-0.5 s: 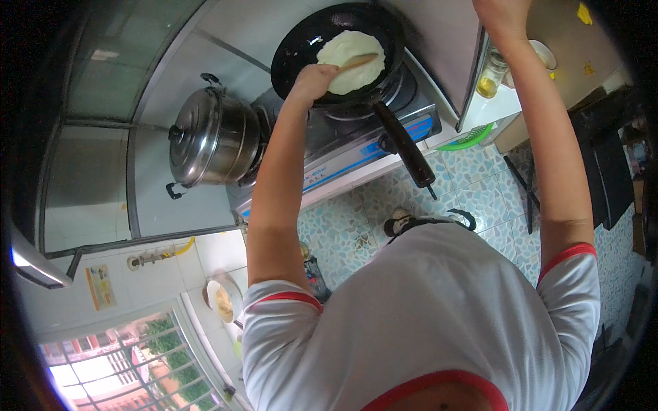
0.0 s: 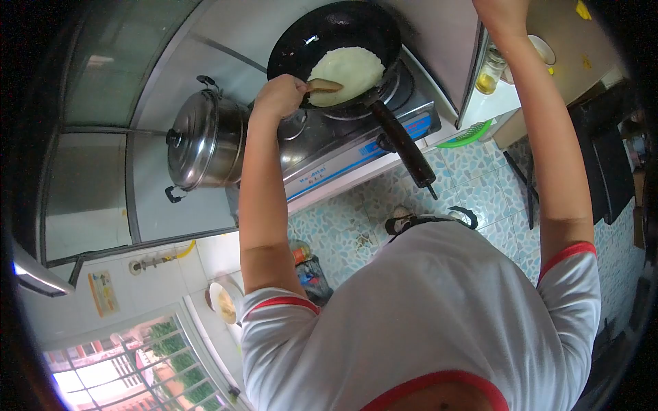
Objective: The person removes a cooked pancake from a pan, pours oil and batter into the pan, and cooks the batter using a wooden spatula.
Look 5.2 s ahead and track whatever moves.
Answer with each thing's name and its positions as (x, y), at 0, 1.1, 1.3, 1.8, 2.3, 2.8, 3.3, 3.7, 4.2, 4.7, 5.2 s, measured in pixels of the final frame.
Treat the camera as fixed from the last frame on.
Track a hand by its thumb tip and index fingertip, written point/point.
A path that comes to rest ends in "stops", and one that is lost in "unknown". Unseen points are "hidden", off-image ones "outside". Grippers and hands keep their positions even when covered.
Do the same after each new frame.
wooden spatula: (320, 85) (351, 63) (321, 59) (353, 71) (319, 70) (353, 76) (318, 71) (350, 70) (312, 94) (323, 88) (323, 81)
pale round pancake: (347, 75) (350, 66) (346, 62) (352, 74) (347, 65) (347, 62) (348, 60) (352, 63) (344, 53) stops
left hand: (307, 87)/(306, 86) (328, 72)/(328, 71) (309, 69)/(308, 68) (329, 76)/(327, 75) (306, 80)/(305, 75) (331, 84)/(330, 78) (306, 81)/(305, 78) (332, 79)/(330, 75) (297, 101)/(296, 98) (307, 99)/(304, 99) (312, 92)/(306, 91)

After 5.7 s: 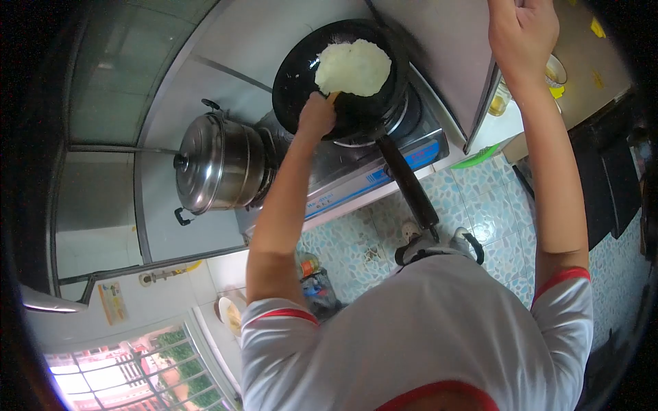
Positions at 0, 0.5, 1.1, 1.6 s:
wooden spatula: (333, 97) (271, 61) (330, 86) (310, 103)
pale round pancake: (353, 68) (299, 58) (364, 82) (341, 101)
left hand: (329, 107)/(318, 102) (278, 69)/(270, 64) (309, 101)/(310, 97) (292, 118)/(294, 114)

